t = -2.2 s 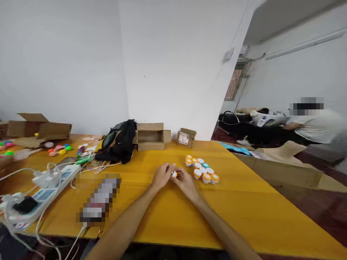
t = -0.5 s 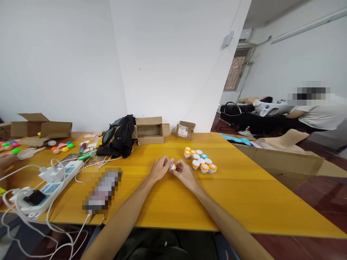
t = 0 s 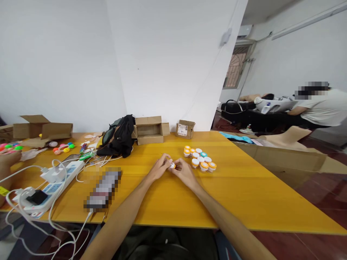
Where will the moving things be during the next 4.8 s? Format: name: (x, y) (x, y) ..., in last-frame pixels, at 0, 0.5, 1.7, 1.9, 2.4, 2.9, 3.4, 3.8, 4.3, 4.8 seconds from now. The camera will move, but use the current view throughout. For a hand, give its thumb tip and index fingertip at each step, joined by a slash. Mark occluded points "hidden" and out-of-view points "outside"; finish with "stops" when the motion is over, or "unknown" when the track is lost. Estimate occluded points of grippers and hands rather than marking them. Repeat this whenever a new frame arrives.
small clear plastic cap: (170, 161) (169, 165) (151, 157) stops
left hand: (172, 160)/(171, 163) (170, 157)/(166, 165) (152, 157)/(149, 152) (163, 155)/(164, 157) (172, 165)/(171, 167) (176, 173)/(172, 165) (170, 170)/(173, 168) (174, 173)/(175, 170) (176, 172)/(175, 172) (176, 169)/(175, 171)

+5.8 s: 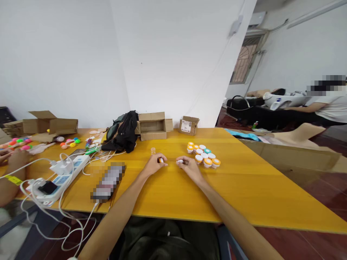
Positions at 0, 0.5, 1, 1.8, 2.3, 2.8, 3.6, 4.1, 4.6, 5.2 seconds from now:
bunch of small white pills: (179, 162) (180, 162) (178, 163) (173, 162) (173, 159) (173, 159) (172, 158) (173, 160) (172, 158) (174, 160)
left hand: (167, 165)/(166, 163) (170, 169)/(163, 166) (158, 166)/(164, 162) (173, 159)/(172, 161) (173, 158)/(175, 159) (174, 159)/(177, 159) (169, 156)/(173, 158) (166, 155)/(170, 157) (172, 160)/(174, 159) (176, 162)/(175, 161)

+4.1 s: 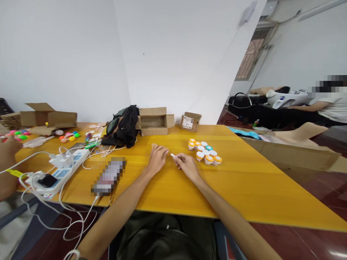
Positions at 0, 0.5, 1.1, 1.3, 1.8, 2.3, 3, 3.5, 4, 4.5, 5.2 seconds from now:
orange and white pill container: hidden hidden hidden hidden hidden (158, 158) (158, 158) (165, 152) (165, 152) (164, 155) (162, 153)
white container lid: hidden hidden hidden hidden hidden hidden (157, 157) (166, 150) (167, 151) (166, 155) (174, 157)
bunch of small white pills: (173, 156) (172, 154) (175, 156) (175, 155) (175, 156) (167, 155) stops
left hand: (166, 151)/(171, 153) (173, 156)/(174, 154) (177, 158)/(175, 157) (177, 157)/(175, 157) (164, 153)/(166, 156) (157, 148)/(159, 144) (154, 150)/(156, 143) (158, 147)/(161, 146) (165, 155)/(168, 152) (166, 159)/(166, 156) (168, 159)/(164, 152)
right hand: (172, 156)/(174, 160) (174, 155)/(172, 159) (174, 155)/(177, 163) (175, 154)/(176, 163) (173, 155)/(175, 159) (169, 158)/(169, 156) (160, 155)/(159, 152) (162, 154)/(162, 152) (163, 155)/(163, 152) (163, 159)/(163, 154) (171, 160)/(170, 157)

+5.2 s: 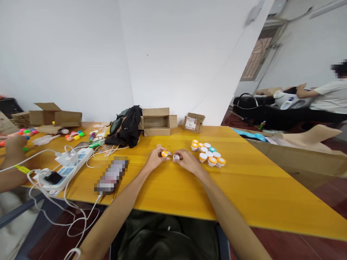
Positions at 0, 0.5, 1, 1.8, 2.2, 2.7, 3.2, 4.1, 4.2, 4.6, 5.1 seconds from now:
left hand: (171, 159)/(166, 153) (173, 163)/(169, 156) (172, 164)/(171, 157) (173, 164)/(171, 159) (171, 164)/(171, 161) (171, 164)/(171, 160) (168, 157)/(165, 151) (173, 164)/(168, 157) (173, 164)/(168, 157) (168, 155)/(164, 151) (170, 157)/(169, 153)
right hand: (173, 161)/(172, 157) (168, 158)/(168, 158) (170, 159)/(168, 159) (170, 160)/(168, 161) (171, 160)/(169, 162) (171, 159)/(170, 162) (172, 161)/(170, 164) (171, 159)/(168, 161) (171, 159)/(168, 161) (169, 158)/(168, 159) (171, 153)/(168, 155)

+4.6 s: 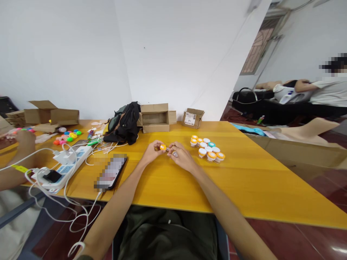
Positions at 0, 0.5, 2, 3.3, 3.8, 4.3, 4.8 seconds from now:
orange and white pill container: (163, 147) (166, 150) (166, 151) (164, 149) (163, 153) (164, 151) (166, 160)
left hand: (167, 152)/(164, 147) (169, 154)/(168, 149) (169, 155)/(171, 153) (168, 152)/(165, 148) (167, 157)/(165, 152) (167, 154)/(166, 150) (165, 166)/(167, 159)
right hand: (168, 154)/(167, 156) (170, 149)/(167, 151) (168, 152)/(165, 154) (169, 153)/(167, 154) (173, 152)/(171, 152) (174, 157)/(171, 154) (175, 151)/(174, 149)

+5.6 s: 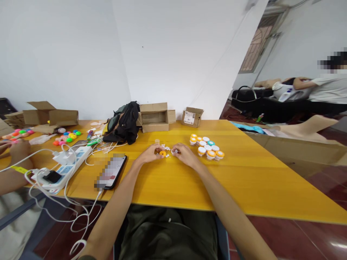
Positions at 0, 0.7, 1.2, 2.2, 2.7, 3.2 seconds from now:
left hand: (163, 157)/(164, 153) (158, 152)/(158, 150) (161, 151)/(160, 148) (164, 152)/(166, 149) (163, 153)/(164, 149) (166, 155)/(164, 149)
right hand: (174, 154)/(171, 154) (171, 154)/(170, 154) (168, 155)/(167, 153) (166, 158)/(163, 152) (167, 157)/(165, 153) (169, 153)/(166, 151)

